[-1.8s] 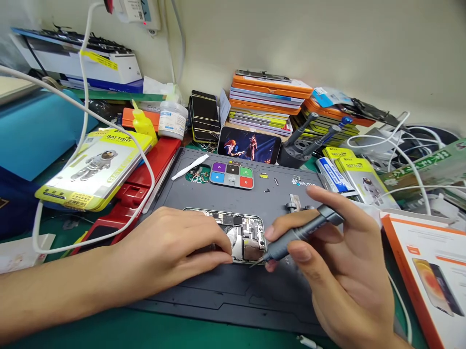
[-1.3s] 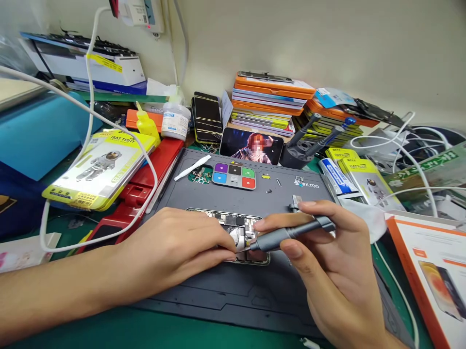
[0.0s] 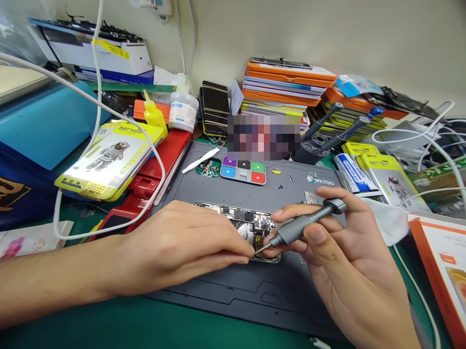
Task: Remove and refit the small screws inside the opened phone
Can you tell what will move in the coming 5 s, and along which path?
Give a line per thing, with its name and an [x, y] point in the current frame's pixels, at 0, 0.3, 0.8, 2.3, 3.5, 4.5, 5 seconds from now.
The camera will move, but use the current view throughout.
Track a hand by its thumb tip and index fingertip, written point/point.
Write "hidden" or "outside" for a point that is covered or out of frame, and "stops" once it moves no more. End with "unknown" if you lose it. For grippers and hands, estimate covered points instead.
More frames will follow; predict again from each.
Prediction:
grey precision screwdriver: [300, 225] [298, 226] [296, 231] [292, 227] [288, 230] [315, 219] [286, 224]
left hand: [243, 257]/[252, 258] [243, 259]/[251, 262] [246, 262]/[252, 270] [237, 270]/[237, 278] [241, 260]/[241, 266] [242, 255]/[241, 255] [243, 264]/[236, 262]
right hand: [311, 216]/[320, 192] [306, 218]/[314, 193] [303, 224]/[314, 198] [280, 231]/[299, 197] [300, 236]/[295, 196] [312, 225]/[340, 173] [289, 225]/[302, 185]

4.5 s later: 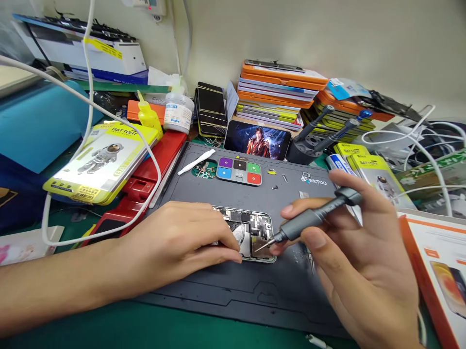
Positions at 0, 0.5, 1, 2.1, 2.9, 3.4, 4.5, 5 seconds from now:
grey precision screwdriver: [309, 219] [282, 224] [277, 223] [275, 225] [275, 225] [311, 211] [281, 232] [278, 233]
left hand: [239, 256]/[237, 256] [240, 265]/[233, 263] [243, 265]/[237, 262] [236, 267]/[237, 271] [237, 273]/[240, 274] [236, 248]/[230, 251] [231, 243]/[218, 257] [239, 254]/[227, 256]
right hand: [306, 224]/[331, 174] [284, 225]/[296, 186] [280, 222]/[288, 185] [276, 221]/[282, 185] [274, 221]/[281, 186] [305, 216]/[328, 170] [299, 245]/[302, 203] [289, 248]/[291, 204]

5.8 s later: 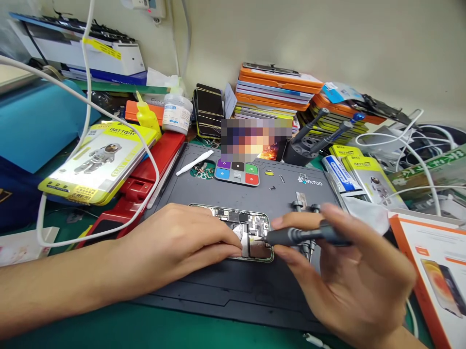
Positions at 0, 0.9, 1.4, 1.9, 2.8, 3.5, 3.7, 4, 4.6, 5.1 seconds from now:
grey precision screwdriver: [300, 236] [293, 210] [290, 216] [288, 221] [290, 217] [286, 216] [286, 216] [282, 216] [297, 208] [295, 230]
left hand: [234, 247]/[239, 250] [233, 238]/[227, 247] [235, 256]/[243, 255] [235, 260]/[243, 259] [235, 255]/[250, 254] [234, 251]/[248, 247] [233, 252]/[245, 248] [234, 254]/[248, 249] [234, 239]/[247, 240] [226, 225]/[209, 255]
right hand: [281, 244]/[319, 201] [297, 213]/[311, 167] [292, 219]/[308, 174] [288, 226]/[306, 180] [292, 220]/[307, 176] [288, 216]/[302, 184] [290, 218]/[304, 183] [286, 217]/[297, 181] [303, 202]/[306, 170] [286, 242]/[300, 201]

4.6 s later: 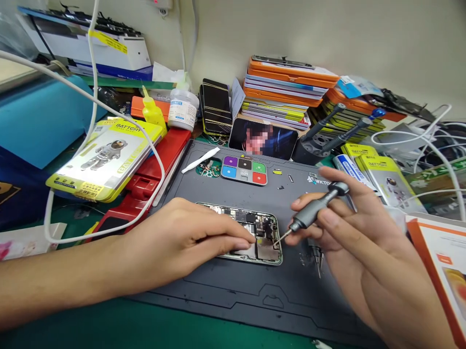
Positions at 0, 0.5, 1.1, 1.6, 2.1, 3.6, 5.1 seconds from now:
grey precision screwdriver: [312, 210] [308, 234] [305, 238] [297, 241] [293, 241] [293, 224] [294, 225]
left hand: [243, 241]/[256, 243] [235, 227]/[217, 257] [234, 234]/[207, 252] [234, 235]/[208, 253] [236, 229]/[230, 243] [244, 258]/[251, 259] [242, 257]/[258, 263]
right hand: [319, 204]/[322, 170] [297, 246]/[317, 204] [323, 248]/[319, 206] [304, 250]/[312, 208] [292, 248]/[301, 212] [301, 220]/[315, 196] [301, 217]/[313, 192]

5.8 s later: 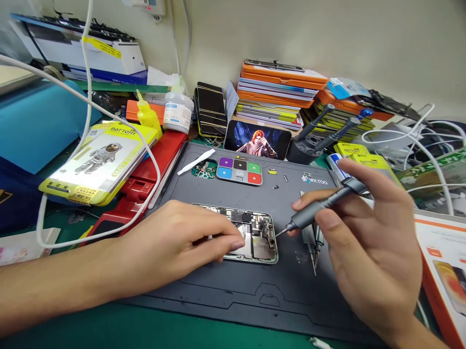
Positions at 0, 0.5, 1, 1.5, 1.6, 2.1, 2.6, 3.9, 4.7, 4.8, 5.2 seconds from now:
grey precision screwdriver: [320, 207] [303, 224] [291, 225] [290, 225] [295, 226] [291, 223] [289, 224] [341, 202] [336, 211] [335, 213] [312, 218]
opened phone with exposed internals: [234, 234] [234, 234] [234, 234] [234, 234] [234, 234] [234, 234] [236, 235] [243, 269] [232, 226] [233, 226] [232, 220]
left hand: [236, 241]/[243, 248] [236, 244]/[235, 253] [236, 247]/[235, 255] [236, 249]/[235, 258] [236, 250]/[234, 259] [231, 211]/[235, 224] [235, 268]/[245, 202] outside/[275, 323] [244, 289]/[258, 235] [243, 292]/[258, 233] [236, 243]/[247, 221]
right hand: [317, 208]/[343, 165] [290, 233]/[311, 198] [286, 236]/[302, 200] [313, 234]/[316, 198] [313, 233]/[315, 198] [309, 227]/[310, 193] [283, 231]/[294, 194] [325, 213]/[374, 161] [316, 221]/[373, 172] [314, 223]/[374, 173] [297, 231]/[349, 182]

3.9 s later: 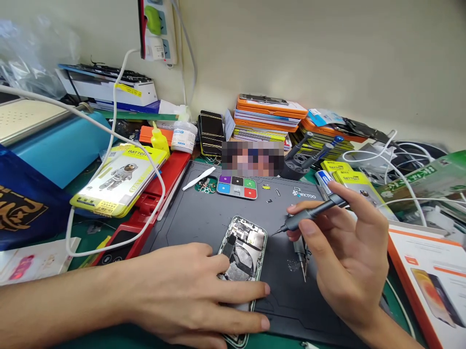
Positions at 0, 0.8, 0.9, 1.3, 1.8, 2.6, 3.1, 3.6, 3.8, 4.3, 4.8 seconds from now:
grey precision screwdriver: [312, 213] [307, 221] [306, 222] [290, 226] [252, 240] [240, 243] [238, 250] [241, 247] [242, 248] [241, 241] [231, 243]
opened phone with exposed internals: [240, 276] [230, 236] [230, 236] [229, 230] [228, 229] [227, 228] [226, 228] [228, 228] [228, 228] [224, 229] [224, 229]
left hand: outside/[267, 323] [240, 293]/[252, 245] [239, 296]/[252, 242] [233, 250]/[242, 231] [225, 230]/[228, 233] [223, 231]/[226, 238] [224, 233]/[228, 240] [223, 236]/[218, 249] [224, 235]/[222, 247] [222, 210]/[211, 229] [220, 212]/[210, 229]
right hand: [302, 222]/[330, 183] [296, 230]/[327, 191] [294, 231]/[326, 192] [281, 238]/[309, 199] [250, 254]/[262, 216] [243, 260]/[237, 223] [239, 266]/[239, 230] [239, 266]/[246, 226] [244, 263]/[248, 230] [239, 258]/[247, 221] [229, 257]/[236, 217]

